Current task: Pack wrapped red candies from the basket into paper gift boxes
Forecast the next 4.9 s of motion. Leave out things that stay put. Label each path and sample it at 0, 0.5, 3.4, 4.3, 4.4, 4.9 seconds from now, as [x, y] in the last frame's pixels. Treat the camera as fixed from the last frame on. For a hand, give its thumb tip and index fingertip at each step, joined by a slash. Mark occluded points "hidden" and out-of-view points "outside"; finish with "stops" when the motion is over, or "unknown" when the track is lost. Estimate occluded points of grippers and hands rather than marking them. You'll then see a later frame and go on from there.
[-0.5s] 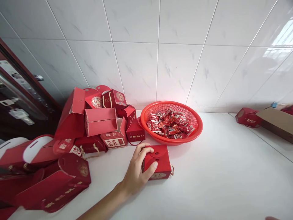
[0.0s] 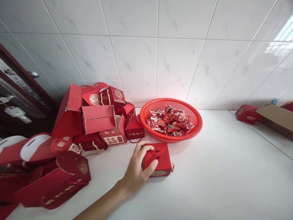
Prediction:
small red gift box with gold emblem and rope handle: [157, 160] [158, 161] hidden [268, 155] stops
red paper gift box with slot handle: [68, 112] [68, 112] [68, 112] [139, 138] [152, 142] [166, 156]
left hand: [154, 158]/[153, 151] [156, 160]/[155, 153] [70, 126]/[42, 87] unknown

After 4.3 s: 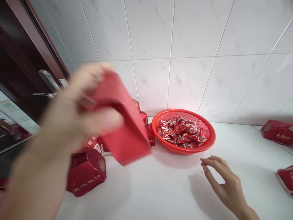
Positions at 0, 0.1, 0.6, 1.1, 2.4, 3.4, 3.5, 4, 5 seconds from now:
red paper gift box with slot handle: [152, 142] [161, 147] [175, 165] [170, 164] [169, 171] [171, 177] stops
right hand: [206, 166]/[201, 162] [205, 167]/[200, 160] [186, 177]/[185, 160] [190, 158]/[185, 150] [175, 162]/[185, 172] [195, 133]/[195, 133] [196, 140]/[195, 136] [192, 127]/[192, 131] [188, 124]/[186, 124]

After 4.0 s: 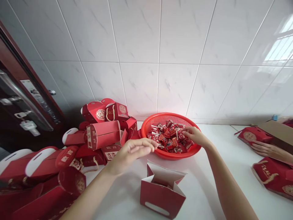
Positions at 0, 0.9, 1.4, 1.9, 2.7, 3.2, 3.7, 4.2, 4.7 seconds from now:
left hand: [153, 149]/[156, 153] [168, 142]/[159, 139] [165, 126]/[162, 130] [161, 129]/[163, 132] [169, 134]/[169, 126] [159, 126]/[161, 129] [154, 139]/[157, 139] [159, 132]/[163, 131] [161, 124]/[161, 121]
right hand: [182, 132]/[182, 135] [178, 129]/[176, 129] [178, 128]/[177, 129] [181, 136]/[176, 132] [170, 128]/[170, 132] [175, 127]/[177, 129] [173, 141]/[167, 135] [173, 148]/[168, 146] [176, 137]/[170, 139]

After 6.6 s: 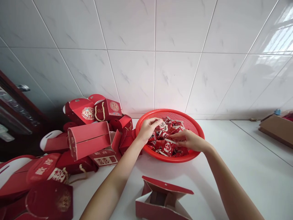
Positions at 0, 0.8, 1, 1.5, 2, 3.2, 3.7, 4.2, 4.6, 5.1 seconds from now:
red candy with round white emblem: [163, 126] [162, 133] [162, 133] [160, 131] [161, 131] [160, 130] [158, 127] [159, 128] [159, 128] [158, 126]
left hand: [165, 121]/[163, 123] [166, 125]/[161, 131] [166, 124]/[161, 130] [163, 122]/[159, 129] [164, 122]/[159, 129] [163, 121]/[161, 126] [161, 118]/[158, 124] [162, 119]/[162, 122] [163, 119]/[163, 123] [161, 116]/[159, 121]
right hand: [175, 144]/[165, 139] [185, 134]/[180, 136] [185, 141]/[186, 143] [184, 146]/[180, 144] [182, 144]/[171, 137] [170, 146]/[169, 141] [170, 136]/[171, 136] [174, 136]/[171, 137] [175, 142]/[176, 146] [177, 134]/[182, 138]

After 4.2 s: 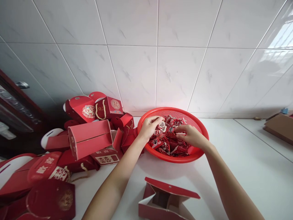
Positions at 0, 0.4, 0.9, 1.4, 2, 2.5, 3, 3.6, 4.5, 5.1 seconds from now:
red candy with white wrapper ends: hidden hidden [181, 129] [183, 122] [173, 123] [173, 119] [168, 116] [166, 114] [168, 114] [163, 112]
red and white wrapped candy: hidden hidden hidden hidden hidden hidden hidden [181, 121] [172, 130] [174, 128]
left hand: [165, 118]/[165, 121] [165, 118]/[165, 121] [163, 115]/[162, 119] [167, 118]/[166, 122] [172, 122]/[168, 122] [171, 120]/[168, 120] [167, 117]/[163, 119] [165, 115]/[161, 118] [165, 114]/[162, 116] [161, 113]/[158, 110]
right hand: [177, 135]/[174, 136] [177, 141]/[178, 145] [180, 133]/[185, 137] [183, 124]/[185, 124] [181, 123]/[179, 119] [184, 119]/[183, 117] [190, 129]/[182, 126] [182, 118]/[185, 121] [173, 127]/[167, 126] [173, 126]/[170, 127]

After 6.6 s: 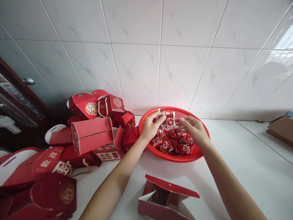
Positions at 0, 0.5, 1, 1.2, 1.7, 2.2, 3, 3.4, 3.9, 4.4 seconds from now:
red candy with white wrapper ends: [168, 115] [164, 113] [165, 113] [165, 113] [165, 112] [163, 111] [162, 110] [163, 111] [165, 112] [168, 113]
red and white wrapped candy: [171, 123] [167, 118] [168, 118] [167, 118] [168, 119] [165, 116] [164, 115] [165, 116] [167, 119] [170, 124]
red-orange wrapped candy: hidden hidden hidden [183, 124] [183, 118] [187, 116] [189, 117] [190, 116] [183, 121] [184, 123]
left hand: [168, 116]/[166, 118] [164, 112]/[161, 114] [165, 113]/[162, 115] [164, 113]/[162, 114] [165, 114]/[162, 114] [163, 111]/[159, 112] [161, 110]/[157, 111] [162, 111]/[159, 111] [165, 112]/[161, 113] [168, 116]/[166, 116]
right hand: [179, 118]/[180, 122] [181, 124]/[182, 123] [178, 133]/[185, 128] [176, 129]/[184, 125] [182, 121]/[180, 116] [187, 118]/[185, 117] [189, 117]/[189, 119] [195, 110]/[188, 115] [184, 125]/[186, 117] [184, 124]/[182, 116]

